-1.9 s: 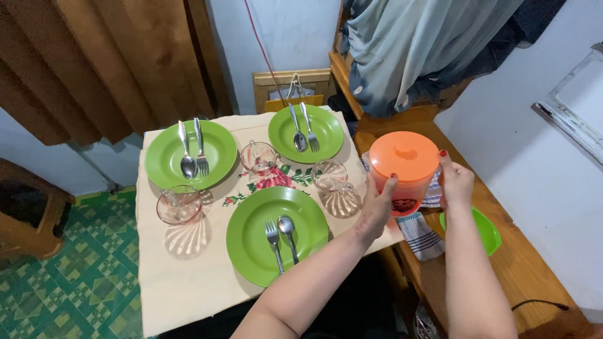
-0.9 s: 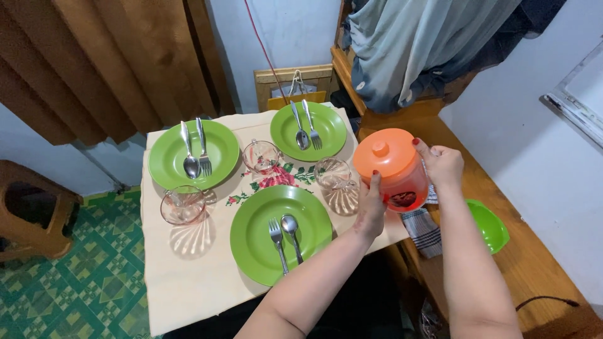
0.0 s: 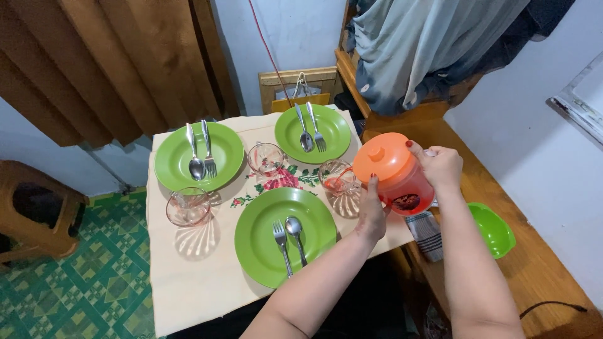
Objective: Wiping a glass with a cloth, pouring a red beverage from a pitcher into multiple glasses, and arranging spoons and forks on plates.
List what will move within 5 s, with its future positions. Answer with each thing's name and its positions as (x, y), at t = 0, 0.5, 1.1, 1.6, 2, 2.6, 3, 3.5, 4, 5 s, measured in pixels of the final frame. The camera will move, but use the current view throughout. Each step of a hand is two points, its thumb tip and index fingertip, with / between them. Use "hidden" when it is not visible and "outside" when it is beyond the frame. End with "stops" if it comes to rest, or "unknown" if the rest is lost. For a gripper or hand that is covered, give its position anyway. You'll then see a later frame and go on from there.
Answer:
right hand: (407, 139)/(429, 167) (408, 140)/(429, 166) (406, 141)/(430, 167) (407, 138)/(431, 165) (408, 137)/(432, 164) (408, 137)/(433, 165) (409, 135)/(434, 162) (409, 134)/(435, 162) stops

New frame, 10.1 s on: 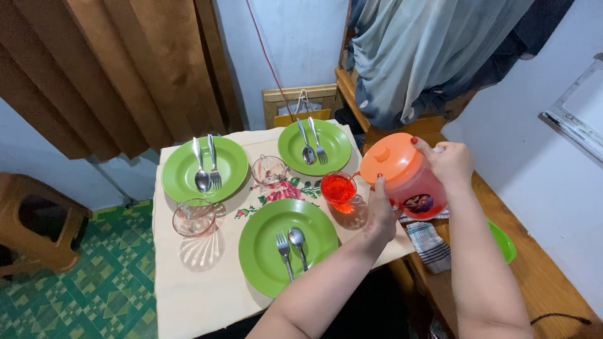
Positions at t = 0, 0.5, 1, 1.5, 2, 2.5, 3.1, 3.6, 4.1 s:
orange lidded plastic pitcher: (403, 175) (404, 171) (410, 155) (376, 138) (326, 133) (323, 140) stops
left hand: (380, 168)/(381, 178) (388, 160)/(381, 167) (422, 151)/(377, 152) (372, 132)/(354, 131) (297, 132)/(303, 137) (291, 138)/(300, 150) stops
right hand: (411, 140)/(439, 166) (421, 133)/(445, 164) (457, 128)/(453, 162) (413, 99)/(426, 134) (337, 89)/(362, 113) (323, 103)/(348, 122) stops

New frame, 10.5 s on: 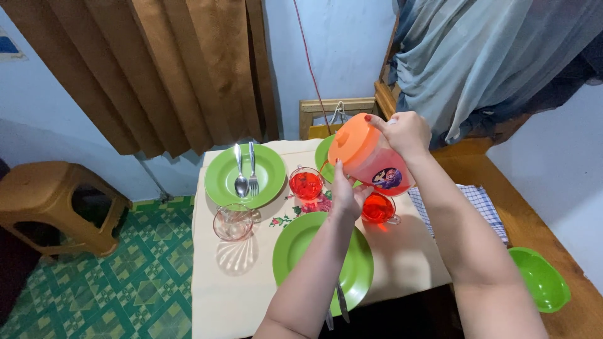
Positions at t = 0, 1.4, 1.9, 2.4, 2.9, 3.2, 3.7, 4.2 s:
orange lidded plastic pitcher: (370, 154) (340, 148) (297, 170) (293, 186) (288, 191) (285, 189) stops
left hand: (338, 151)/(348, 164) (339, 168)/(310, 154) (305, 197)/(269, 187) (295, 209)/(263, 204) (293, 211)/(263, 211) (290, 211)/(261, 211) stops
right hand: (365, 116)/(394, 137) (375, 112)/(385, 141) (318, 128)/(336, 152) (297, 148)/(323, 165) (282, 153)/(313, 171) (276, 151)/(307, 170) (270, 152)/(299, 169) (270, 151)/(295, 167)

